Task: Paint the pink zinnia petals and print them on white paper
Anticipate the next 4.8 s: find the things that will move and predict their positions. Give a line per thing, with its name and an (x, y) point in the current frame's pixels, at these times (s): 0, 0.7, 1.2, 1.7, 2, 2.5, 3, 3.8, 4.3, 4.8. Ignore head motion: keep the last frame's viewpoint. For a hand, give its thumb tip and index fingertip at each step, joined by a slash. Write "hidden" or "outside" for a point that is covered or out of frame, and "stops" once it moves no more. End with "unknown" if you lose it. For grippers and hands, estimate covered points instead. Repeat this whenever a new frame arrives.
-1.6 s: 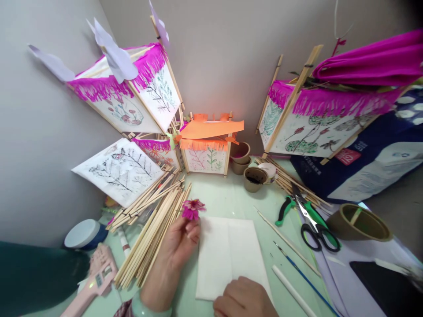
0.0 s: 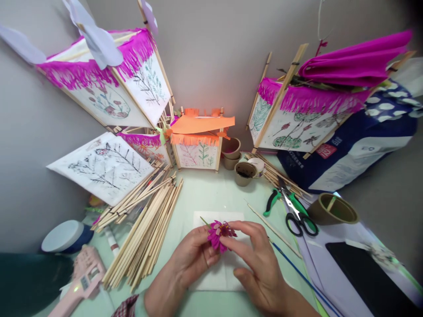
pink zinnia flower: (221, 235) (225, 242) (219, 234) (204, 215) (221, 234) (235, 236) (229, 232) (228, 235) (225, 237) (222, 235)
left hand: (222, 229)/(223, 230) (227, 235)/(227, 241) (221, 231)/(222, 232) (208, 212)/(208, 221) (214, 231)/(219, 233) (225, 236)/(235, 234) (220, 234)/(227, 234) (222, 236)/(229, 233) (213, 239)/(217, 238) (212, 243)/(218, 237)
right hand: (241, 272)/(223, 240) (243, 264)/(228, 231) (249, 267)/(230, 237) (255, 242)/(241, 227) (253, 237)/(240, 227) (249, 224)/(232, 220) (245, 226)/(228, 215) (253, 222)/(243, 219) (233, 240)/(223, 230) (231, 236)/(222, 228)

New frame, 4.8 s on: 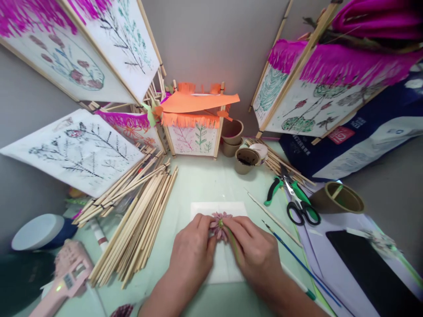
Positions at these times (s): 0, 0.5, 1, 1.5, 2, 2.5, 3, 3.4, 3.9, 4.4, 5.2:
thin blue paintbrush: (301, 263) (301, 263) (301, 263) (301, 263) (293, 254) (286, 246) (279, 238) (305, 232) (343, 167) (279, 168) (234, 138)
left hand: (210, 234)/(216, 227) (206, 231)/(220, 223) (219, 228)/(228, 224) (219, 225)/(226, 222) (216, 227)/(225, 225) (217, 225)/(225, 224) (218, 225)/(224, 225) (217, 226)/(225, 224) (218, 225)/(225, 224) (216, 225)/(225, 224) (214, 227)/(224, 227)
right hand: (230, 228)/(221, 220) (236, 227)/(226, 220) (237, 225)/(228, 224) (245, 224)/(233, 219) (232, 213)/(218, 211) (246, 200)/(236, 199) (292, 244)/(295, 252) (300, 233)/(295, 231) (327, 174)/(312, 159) (259, 153)/(249, 149) (226, 132)/(236, 104)

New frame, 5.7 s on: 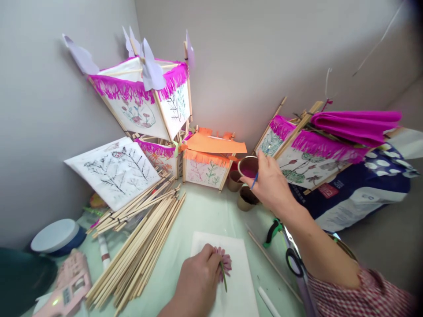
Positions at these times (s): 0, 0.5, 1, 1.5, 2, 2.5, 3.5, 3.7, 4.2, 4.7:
thin blue paintbrush: (254, 181) (224, 208) (225, 209) (254, 195) (247, 204) (219, 198) (272, 227) (258, 227) (243, 218) (239, 216)
bamboo cup of pink paint: (249, 169) (212, 200) (198, 195) (198, 195) (198, 195) (201, 199) (230, 198) stops
right hand: (243, 173)/(257, 149) (208, 209)/(210, 182) (211, 200)/(213, 187) (246, 186)/(242, 182) (229, 187)/(224, 189) (210, 193)/(208, 199) (252, 205)/(242, 198) (243, 215)/(240, 215) (238, 215)/(235, 211) (236, 210)/(234, 204)

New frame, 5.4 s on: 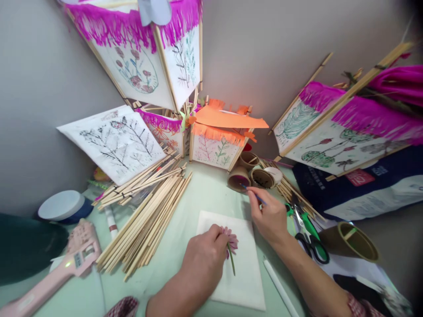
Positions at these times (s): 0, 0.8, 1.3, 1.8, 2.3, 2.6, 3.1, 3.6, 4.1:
thin blue paintbrush: (255, 195) (264, 212) (263, 215) (273, 219) (273, 222) (274, 222) (271, 221) (269, 219) (268, 216)
left hand: (223, 242)/(229, 243) (226, 240)/(232, 241) (222, 243)/(231, 241) (201, 234)/(212, 219) (198, 230)/(208, 223) (200, 232)/(210, 226) (205, 235)/(215, 231) (218, 247)/(224, 241) (225, 246)/(231, 244)
right hand: (252, 193)/(247, 189) (271, 200)/(259, 211) (275, 203)/(263, 212) (286, 207)/(269, 215) (287, 211)/(267, 216) (287, 211)/(267, 217) (285, 211)/(266, 216) (267, 212)/(260, 214) (267, 206)/(260, 214)

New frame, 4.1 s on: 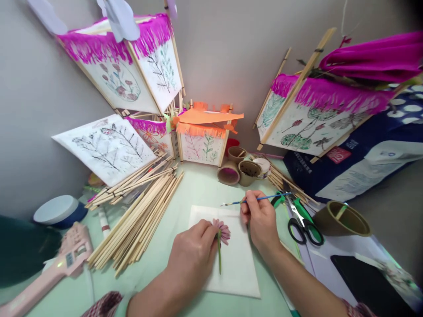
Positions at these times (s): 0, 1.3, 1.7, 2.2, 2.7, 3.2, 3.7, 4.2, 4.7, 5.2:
thin blue paintbrush: (252, 200) (252, 204) (251, 206) stops
right hand: (249, 190)/(247, 200) (246, 197)/(240, 212) (240, 201)/(235, 216) (237, 202)/(233, 216) (236, 202)/(232, 216) (238, 202)/(234, 215) (235, 203)/(232, 217) (237, 204)/(233, 216) (236, 205)/(232, 218) (238, 202)/(233, 215)

